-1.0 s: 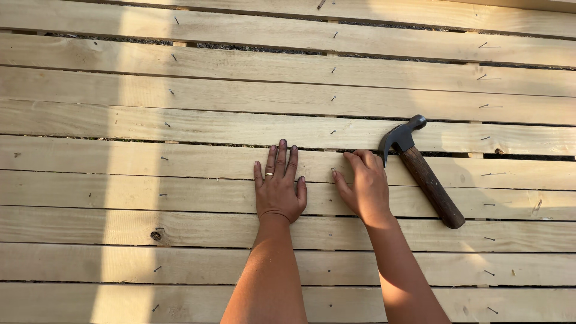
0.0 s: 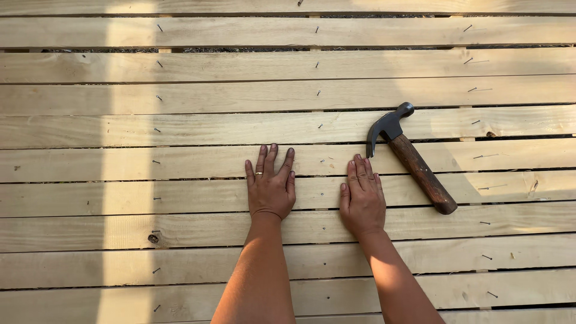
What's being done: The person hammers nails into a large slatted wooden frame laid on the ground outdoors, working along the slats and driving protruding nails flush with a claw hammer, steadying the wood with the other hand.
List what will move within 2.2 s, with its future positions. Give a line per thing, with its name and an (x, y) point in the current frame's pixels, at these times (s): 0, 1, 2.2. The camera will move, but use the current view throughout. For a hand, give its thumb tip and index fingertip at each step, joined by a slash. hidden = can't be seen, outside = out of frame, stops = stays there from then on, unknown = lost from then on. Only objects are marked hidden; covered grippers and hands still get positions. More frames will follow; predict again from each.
claw hammer with wooden handle: (409, 157) (409, 157) (387, 200)
right hand: (346, 185)/(351, 161) (343, 185)/(350, 160) (381, 218)/(371, 216)

